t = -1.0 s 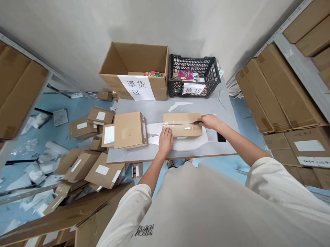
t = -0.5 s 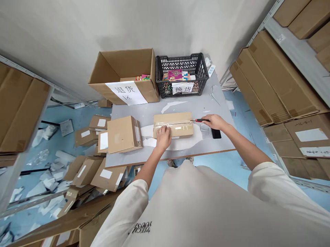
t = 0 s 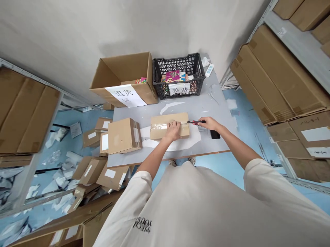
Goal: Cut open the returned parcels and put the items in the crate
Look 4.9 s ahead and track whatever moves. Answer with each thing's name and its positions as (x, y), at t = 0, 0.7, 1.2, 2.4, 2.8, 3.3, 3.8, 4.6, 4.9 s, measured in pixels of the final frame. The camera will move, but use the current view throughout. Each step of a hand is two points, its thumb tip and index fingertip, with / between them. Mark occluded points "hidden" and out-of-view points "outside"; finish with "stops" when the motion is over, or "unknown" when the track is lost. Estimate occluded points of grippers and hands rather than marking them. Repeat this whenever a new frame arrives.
red and black utility knife: (197, 121) (201, 125) (197, 126) (184, 118) (184, 124) (192, 122) (194, 130) (193, 129) (192, 132)
left hand: (180, 138)/(180, 125) (181, 131)/(181, 120) (178, 123)/(179, 113) (162, 134)/(162, 129) (169, 124)/(166, 118) (172, 139)/(178, 123) (175, 142)/(178, 128) stops
right hand: (198, 124)/(197, 124) (200, 127)/(201, 128) (198, 128)/(195, 123) (184, 120)/(184, 118) (183, 127)/(185, 127) (189, 120)/(191, 122) (192, 128)/(193, 132) (191, 131)/(192, 132) (191, 134)/(192, 134)

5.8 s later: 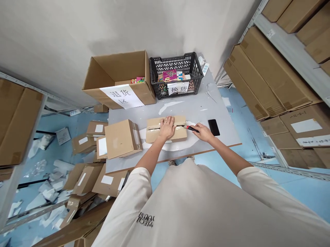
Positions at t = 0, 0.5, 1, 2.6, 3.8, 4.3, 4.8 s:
small taped cardboard parcel: (167, 129) (167, 129) (167, 130) (177, 123) (176, 119) stops
red and black utility knife: (192, 128) (192, 125) (192, 124) hidden (178, 115) (168, 116) (169, 116)
left hand: (175, 126)/(174, 116) (175, 125)/(174, 116) (164, 140)/(157, 126) (164, 134)/(162, 131) (165, 130)/(166, 122) stops

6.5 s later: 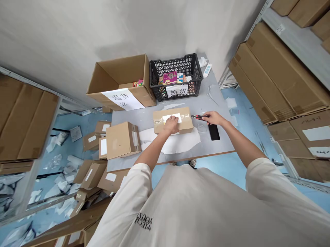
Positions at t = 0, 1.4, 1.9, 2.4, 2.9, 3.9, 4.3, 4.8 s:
small taped cardboard parcel: (173, 121) (173, 121) (173, 121) (173, 121) (172, 120) (168, 128) stops
red and black utility knife: (201, 117) (204, 118) (198, 119) (198, 117) (202, 110) (179, 129) (188, 118) (187, 123)
left hand: (178, 132)/(179, 120) (178, 124)/(176, 113) (176, 119)/(176, 109) (176, 117)/(175, 109) (176, 118)/(175, 110) (160, 129)/(160, 121) (181, 131)/(172, 118) (174, 141)/(176, 126)
right hand: (200, 118)/(201, 118) (202, 118)/(204, 120) (200, 122)/(197, 118) (199, 120)/(197, 115) (202, 112)/(203, 108) (180, 132)/(181, 131) (186, 120)/(189, 120) (185, 123)/(187, 126)

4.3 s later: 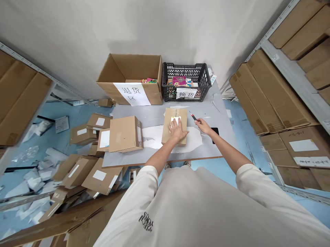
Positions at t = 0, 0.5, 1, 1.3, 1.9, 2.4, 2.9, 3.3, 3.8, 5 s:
red and black utility knife: (195, 119) (195, 123) (199, 126) (196, 123) (197, 125) (198, 128) (201, 128) (197, 131) (198, 130) (202, 126)
left hand: (187, 130)/(180, 118) (179, 140)/(183, 125) (182, 141)/(184, 129) (182, 141)/(184, 129) (182, 142)/(184, 129) (183, 142)/(185, 129) (184, 138)/(185, 125) (179, 129)/(179, 117) (181, 127)/(179, 118) (166, 130)/(167, 124)
right hand: (193, 120)/(195, 122) (193, 123)/(193, 127) (198, 127)/(198, 128) (196, 123)/(195, 123) (196, 126)/(194, 126) (197, 127)/(195, 128) (199, 128)/(200, 129) (199, 133)/(197, 131) (199, 133)/(197, 128) (201, 129)/(201, 127)

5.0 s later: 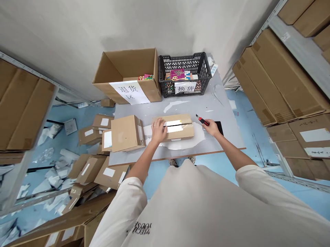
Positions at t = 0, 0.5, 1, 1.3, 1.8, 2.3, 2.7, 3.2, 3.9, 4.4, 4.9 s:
red and black utility knife: (203, 121) (205, 128) (208, 134) stops
left hand: (166, 127)/(167, 122) (157, 136)/(153, 129) (158, 135)/(150, 125) (159, 135)/(156, 127) (162, 145)/(164, 139) (161, 146)/(161, 130) (159, 144)/(155, 123) (158, 142)/(159, 119) (162, 141)/(159, 119) stops
right hand: (202, 125)/(203, 122) (203, 130)/(206, 130) (192, 116)/(192, 112) (185, 112)/(184, 106) (180, 121)/(183, 112) (180, 124)/(182, 112) (181, 123)/(183, 111) (203, 121)/(206, 116) (173, 131)/(168, 130) (173, 135)/(170, 135) (171, 132)/(171, 133)

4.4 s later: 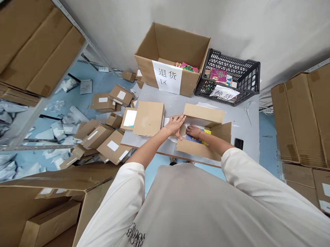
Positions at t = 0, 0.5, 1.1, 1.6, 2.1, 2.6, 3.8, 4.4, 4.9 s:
small taped cardboard parcel: (202, 133) (201, 132) (200, 130) (197, 130) (197, 130) (197, 129) (195, 109) (188, 105) (187, 105)
blue and yellow packet with paper slip: (199, 137) (200, 136) (206, 134) (265, 107) (236, 129) hidden (235, 134) (235, 134) (238, 132)
left hand: (182, 139)/(187, 116) (182, 139)/(186, 116) (181, 138)/(186, 115) (177, 137)/(185, 116) (178, 136)/(174, 117) (170, 137)/(160, 120) (180, 121)/(180, 113) (178, 118)/(178, 111) (195, 125)/(198, 117)
right hand: (191, 135)/(187, 134) (192, 132)/(190, 133) (209, 127)/(207, 128) (274, 114)/(271, 116) (239, 134)/(239, 135) unknown

